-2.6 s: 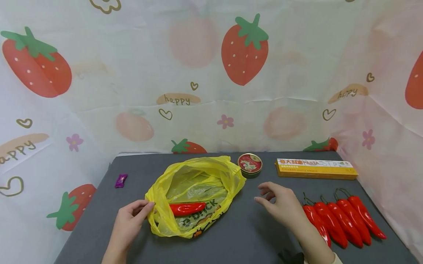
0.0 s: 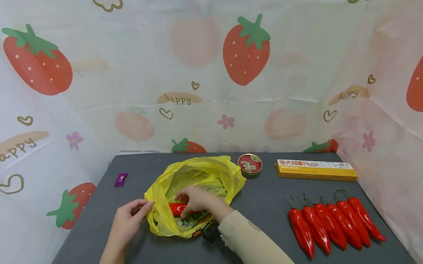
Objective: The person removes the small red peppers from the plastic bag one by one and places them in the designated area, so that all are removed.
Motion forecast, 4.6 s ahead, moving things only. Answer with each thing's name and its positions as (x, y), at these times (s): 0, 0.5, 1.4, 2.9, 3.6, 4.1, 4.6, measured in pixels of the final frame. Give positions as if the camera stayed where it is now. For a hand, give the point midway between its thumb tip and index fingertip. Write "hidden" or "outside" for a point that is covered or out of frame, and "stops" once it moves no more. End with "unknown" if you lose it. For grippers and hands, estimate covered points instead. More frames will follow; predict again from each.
red chili pepper: (185, 210) (187, 205) (203, 200) (272, 216) (285, 231) stops
left hand: (155, 196) (155, 196) (155, 195) (149, 194) (158, 200) (159, 207) (147, 198)
right hand: (178, 203) (182, 199) (193, 192) (262, 201) (274, 216) (277, 218) (287, 214)

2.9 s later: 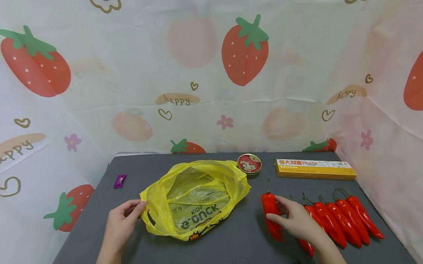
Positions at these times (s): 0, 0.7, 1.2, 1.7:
red chili pepper: (272, 216) (285, 231) stops
left hand: (148, 195) (158, 201) (159, 208) (147, 200)
right hand: (262, 201) (274, 216) (277, 217) (287, 213)

